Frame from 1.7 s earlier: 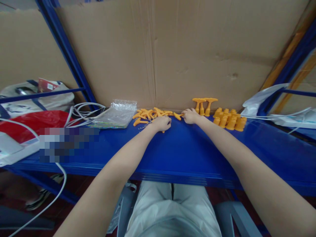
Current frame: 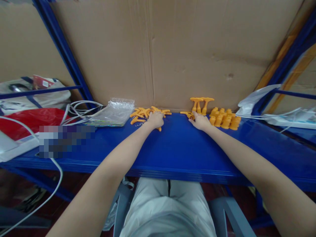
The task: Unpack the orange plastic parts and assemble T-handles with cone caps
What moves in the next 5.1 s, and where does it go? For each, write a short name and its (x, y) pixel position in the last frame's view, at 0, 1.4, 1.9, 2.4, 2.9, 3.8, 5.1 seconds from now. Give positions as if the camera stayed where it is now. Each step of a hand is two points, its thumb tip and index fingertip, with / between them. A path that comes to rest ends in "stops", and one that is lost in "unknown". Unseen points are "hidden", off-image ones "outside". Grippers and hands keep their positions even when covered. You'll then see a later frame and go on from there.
orange T-handle with metal spiral: hidden (177, 125) (175, 124) (175, 124) (175, 124) (174, 120) (174, 119)
orange cone cap: hidden (196, 119) (196, 125) (188, 124) (188, 120) (185, 119) (186, 118)
left hand: (161, 118)/(164, 117) (173, 125)/(178, 121) (170, 124)/(171, 123) (170, 125)/(173, 123) (172, 126)/(174, 124) (169, 119)/(170, 114) (172, 119)/(170, 115)
right hand: (189, 118)/(191, 112) (194, 124)/(195, 122) (196, 128)/(193, 126) (188, 126)/(182, 124) (185, 121)/(180, 118) (186, 118)/(188, 120) (185, 111)/(187, 123)

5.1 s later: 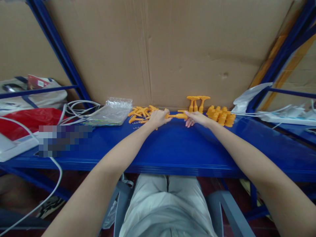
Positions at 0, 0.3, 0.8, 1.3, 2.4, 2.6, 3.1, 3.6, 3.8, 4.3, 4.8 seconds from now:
orange T-handle with metal spiral: (169, 116) (169, 116) (169, 116) (177, 105) (183, 110) stops
orange cone cap: (182, 116) (181, 117) (181, 116) (187, 106) (185, 115) stops
orange T-handle with metal spiral: hidden hidden hidden (163, 113) (163, 115) (165, 118) (166, 111) (167, 110) (164, 110) (163, 112) (167, 120)
left hand: (169, 118)/(167, 113) (169, 118)/(167, 113) (169, 118)/(167, 112) (161, 116)/(160, 115) (158, 118)/(159, 118) (158, 117)/(159, 116) (160, 113)/(162, 112) (163, 113)/(166, 111) (167, 113)/(166, 110) (167, 112)/(163, 103) (166, 121)/(166, 121)
right hand: (182, 110)/(184, 121) (181, 115)/(181, 114) (181, 118)/(182, 115) (185, 107)/(188, 106) (194, 113)/(193, 109) (189, 117)/(184, 112) (182, 120)/(180, 118) (182, 120)/(181, 117) (182, 120)/(180, 117) (196, 112)/(195, 107) (208, 115)/(211, 110)

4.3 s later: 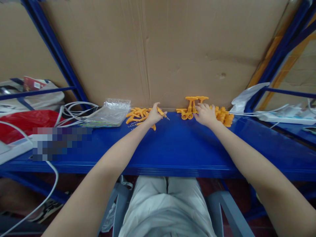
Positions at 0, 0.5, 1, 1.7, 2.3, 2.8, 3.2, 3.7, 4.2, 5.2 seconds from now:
orange T-handle with metal spiral: (161, 113) (166, 121) (166, 121) (166, 121) (167, 120) (167, 120) (167, 121) (167, 120) (171, 119) (167, 119)
orange cone cap: hidden (210, 121) (210, 122) (196, 118) (191, 122) (188, 122) (186, 119) (186, 118) (183, 117) (181, 119)
left hand: (166, 113)/(161, 104) (165, 121)/(165, 122) (165, 121)/(164, 121) (164, 121)/(163, 121) (164, 121)/(163, 121) (164, 122)/(164, 122) (164, 122)/(164, 122) (165, 121)/(165, 122) (169, 120)/(169, 120) (166, 122)/(168, 119)
right hand: (194, 113)/(193, 108) (207, 115)/(209, 110) (204, 115)/(205, 112) (192, 117)/(193, 110) (189, 127)/(190, 124) (191, 125)/(187, 120) (187, 122)/(185, 118) (186, 121)/(184, 117) (184, 120)/(181, 114) (182, 121)/(180, 116)

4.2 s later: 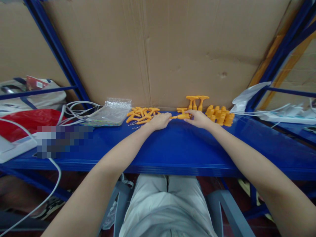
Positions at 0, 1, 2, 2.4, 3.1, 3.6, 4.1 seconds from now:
orange T-handle with metal spiral: (171, 118) (168, 118) (165, 116) stops
right hand: (184, 119)/(182, 113) (182, 120)/(180, 115) (179, 118)/(178, 114) stops

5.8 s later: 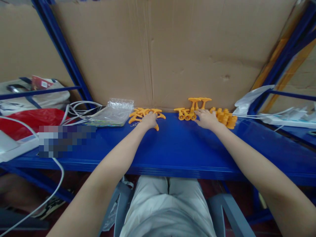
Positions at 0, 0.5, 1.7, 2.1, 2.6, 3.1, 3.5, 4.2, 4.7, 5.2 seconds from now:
orange T-handle with metal spiral: (157, 127) (157, 127) (163, 125) (167, 127) (175, 129) (169, 123) (168, 123) (168, 121) stops
orange cone cap: (213, 123) (212, 123) (188, 121) (187, 122) (187, 122) (188, 123) (189, 122) (191, 121) (185, 120) (185, 120)
left hand: (156, 128)/(156, 118) (155, 120)/(158, 117) (160, 126)/(164, 120) (161, 125)/(171, 121) (172, 129)/(178, 125) (165, 126)/(167, 122) (164, 124)/(166, 121) (165, 124)/(166, 120) stops
right hand: (195, 119)/(193, 113) (205, 120)/(205, 117) (187, 124)/(186, 121) (188, 125)/(185, 120) (187, 125)/(184, 120) (189, 125)/(186, 122) (191, 124)/(188, 122) (191, 123)/(188, 120) (184, 121)/(181, 118) (184, 122)/(180, 118)

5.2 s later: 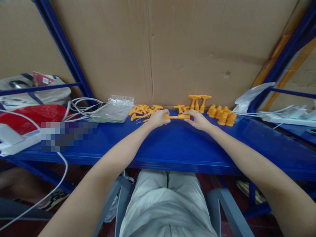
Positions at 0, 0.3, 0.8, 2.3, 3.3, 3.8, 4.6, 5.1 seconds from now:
right hand: (184, 119)/(180, 115) (185, 117)/(180, 114) (185, 119)/(182, 111) (182, 113)/(187, 120) (183, 113)/(187, 121) (183, 119)/(184, 114) (184, 109)/(186, 121) (185, 110)/(187, 120)

